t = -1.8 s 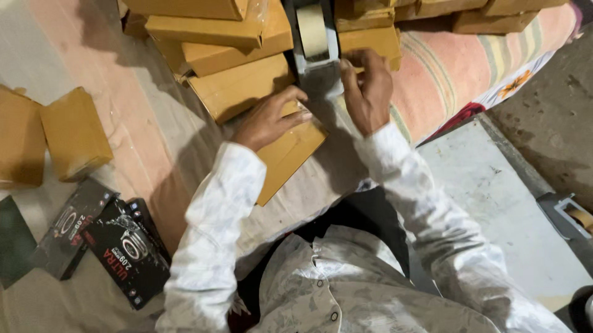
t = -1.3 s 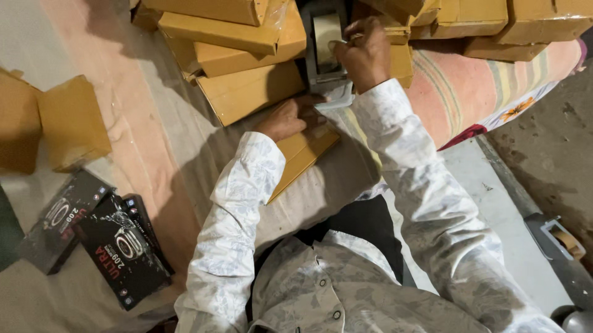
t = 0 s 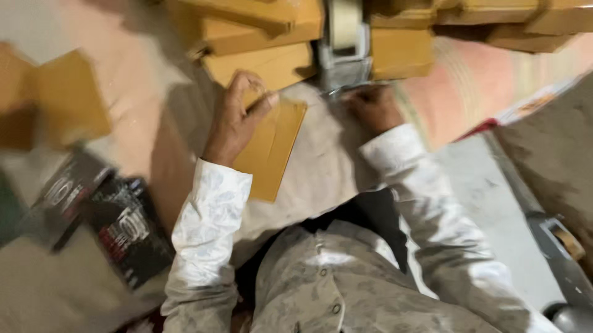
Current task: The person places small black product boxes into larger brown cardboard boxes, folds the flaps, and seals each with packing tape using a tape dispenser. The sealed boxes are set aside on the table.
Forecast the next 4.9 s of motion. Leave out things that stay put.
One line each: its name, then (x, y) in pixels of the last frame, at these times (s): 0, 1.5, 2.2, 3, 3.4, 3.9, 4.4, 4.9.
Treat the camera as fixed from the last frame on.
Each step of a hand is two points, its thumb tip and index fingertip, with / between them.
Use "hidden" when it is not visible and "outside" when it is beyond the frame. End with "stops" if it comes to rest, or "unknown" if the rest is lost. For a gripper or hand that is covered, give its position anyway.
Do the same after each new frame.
brown cardboard box: (267, 143) (215, 147) (201, 159) (251, 140) (249, 139) (240, 156) (239, 142) (242, 171)
strip of clear tape: (341, 93) (232, 163) hidden hidden hidden hidden hidden hidden
left hand: (274, 100)/(260, 93) (217, 176)/(200, 131) (174, 142)/(158, 116) (226, 136)/(214, 134) (229, 128)/(221, 131) (253, 177)/(223, 138) (250, 172)/(232, 142) (227, 154)/(221, 146)
right hand: (349, 101)/(349, 103) (226, 156)/(232, 82) (251, 141)/(257, 109) (233, 131)/(244, 113) (233, 124)/(242, 117) (246, 151)/(255, 115) (262, 167)/(251, 129) (233, 146)/(243, 139)

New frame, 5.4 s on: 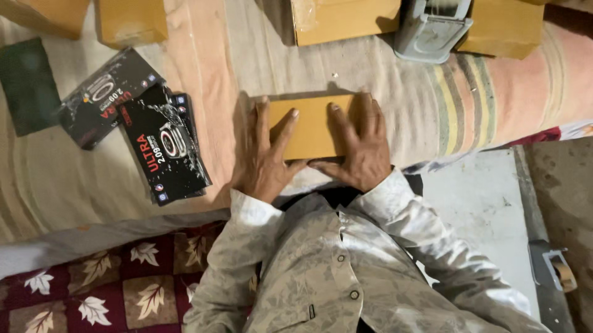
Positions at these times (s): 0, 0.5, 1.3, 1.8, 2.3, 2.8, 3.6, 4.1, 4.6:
brown cardboard box: (310, 127) (306, 82) (313, 92) (315, 92) (318, 93) (323, 99) (319, 108) (310, 99) (305, 98)
left hand: (311, 159)/(295, 109) (287, 85)/(273, 72) (307, 73)/(296, 73) (299, 74)/(292, 66) (306, 74)/(291, 67) (284, 98)/(288, 100) (281, 79)/(277, 73) (298, 77)/(284, 74) (284, 86)/(275, 68)
right hand: (315, 150)/(340, 98) (320, 80)/(332, 57) (314, 72)/(329, 64) (319, 72)/(332, 58) (325, 67)/(338, 52) (333, 83)/(370, 41) (343, 94)/(353, 80) (318, 72)/(332, 62) (311, 74)/(326, 54)

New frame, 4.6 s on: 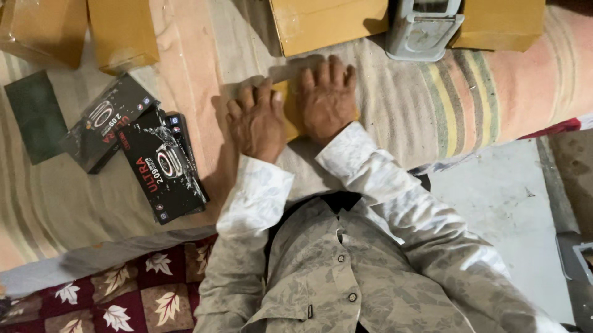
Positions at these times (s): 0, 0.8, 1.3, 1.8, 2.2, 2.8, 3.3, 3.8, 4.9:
brown cardboard box: (296, 109) (301, 111) (300, 117) (301, 111) (303, 113) (304, 111) (305, 111) (323, 134) hidden
left hand: (275, 99)/(266, 84) (286, 101)/(282, 86) (277, 103)/(269, 98) (274, 108)/(258, 85) (283, 99)/(275, 91) (282, 96)/(270, 86) (306, 152)/(284, 105) (301, 129)/(275, 113) (297, 139)/(294, 138)
right hand: (299, 86)/(313, 66) (302, 90)/(303, 69) (316, 90)/(323, 68) (325, 91)/(334, 65) (302, 91)/(325, 77) (312, 90)/(328, 72) (317, 145)/(333, 85) (361, 129)/(373, 99) unknown

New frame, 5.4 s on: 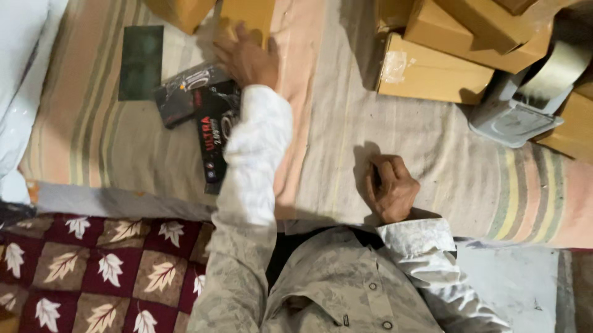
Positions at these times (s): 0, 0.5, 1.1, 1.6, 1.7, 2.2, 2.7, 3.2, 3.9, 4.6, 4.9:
brown cardboard box: (246, 19) (303, 27) (389, 139) (407, 187) (404, 187) (398, 158) (389, 155) (389, 152) (382, 164) (381, 159) (389, 163)
black ULTRA smartwatch box: (217, 134) (217, 134) (217, 134) (217, 134) (217, 134) (217, 134) (217, 134) (215, 119) (349, 106) (370, 147) (369, 155)
left hand: (275, 41)/(241, 20) (305, 77)/(273, 49) (336, 143)/(337, 111) (380, 157)/(383, 120) (373, 150)/(369, 113) (371, 146)/(369, 125) (329, 123)/(338, 109) (215, 114)/(186, 101) (332, 136)/(300, 99) (359, 161)/(315, 131) (344, 155)/(333, 134)
right hand: (371, 161)/(376, 154) (385, 155)/(391, 142) (394, 140)/(425, 99) (438, 133)/(429, 147) (431, 143)/(439, 139) (433, 123)/(438, 120) (427, 143)/(419, 119) (428, 139)/(418, 119) (434, 134)/(416, 131) (438, 155)/(428, 127) (419, 162)/(406, 160)

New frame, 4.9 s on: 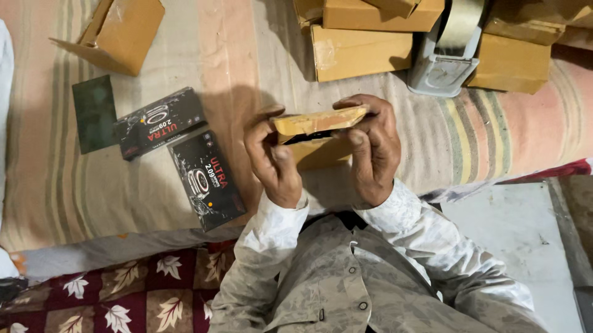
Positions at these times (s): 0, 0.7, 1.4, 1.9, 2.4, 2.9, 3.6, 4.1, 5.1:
brown cardboard box: (320, 139) (325, 135) (325, 131) (323, 122) (362, 119) (368, 116) (376, 119) (316, 101) (314, 118)
black ULTRA smartwatch box: (313, 137) (327, 129) hidden hidden hidden hidden hidden hidden hidden
strip of clear tape: hidden hidden hidden hidden hidden hidden (457, 63) (432, 98) (330, 139)
left hand: (289, 142)/(275, 126) (298, 124)/(297, 113) (302, 125)/(309, 121) (343, 140)/(305, 99) (393, 151)/(416, 93) (397, 147)/(384, 123) (410, 146)/(426, 95) (360, 101)/(306, 62) (316, 135)/(315, 114)
right hand: (354, 132)/(348, 134) (363, 118)/(369, 102) (359, 125)/(373, 115) (383, 134)/(363, 123) (472, 43)/(491, 35) (471, 25)/(486, 14) (457, 68)/(455, 80) (438, 97)/(438, 106) (326, 124)/(362, 61)

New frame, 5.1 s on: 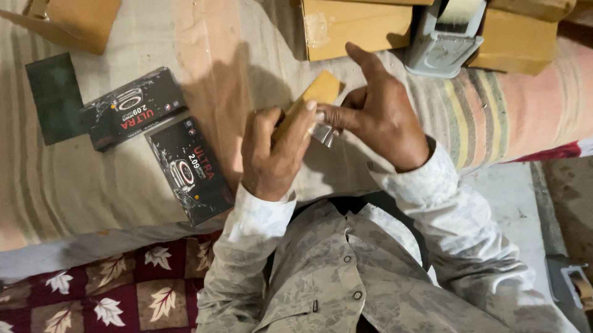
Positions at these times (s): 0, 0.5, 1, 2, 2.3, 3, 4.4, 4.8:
brown cardboard box: (306, 109) (270, 108) (286, 114) (287, 111) (297, 113) (298, 115) (291, 101) (301, 112)
strip of clear tape: (323, 131) (220, 110) hidden hidden hidden hidden hidden hidden
left hand: (308, 127)/(307, 106) (243, 111)/(218, 95) (259, 120)/(227, 94) (272, 90)/(262, 87) (277, 91)/(265, 92) (290, 87)/(274, 86) (293, 129)/(273, 102) (292, 90)/(275, 85)
right hand: (319, 116)/(355, 45) (294, 152)/(328, 80) (307, 144)/(320, 82) (277, 97)/(290, 83) (303, 87)/(314, 82) (308, 93)/(319, 85) (306, 124)/(312, 97) (300, 92)/(316, 79)

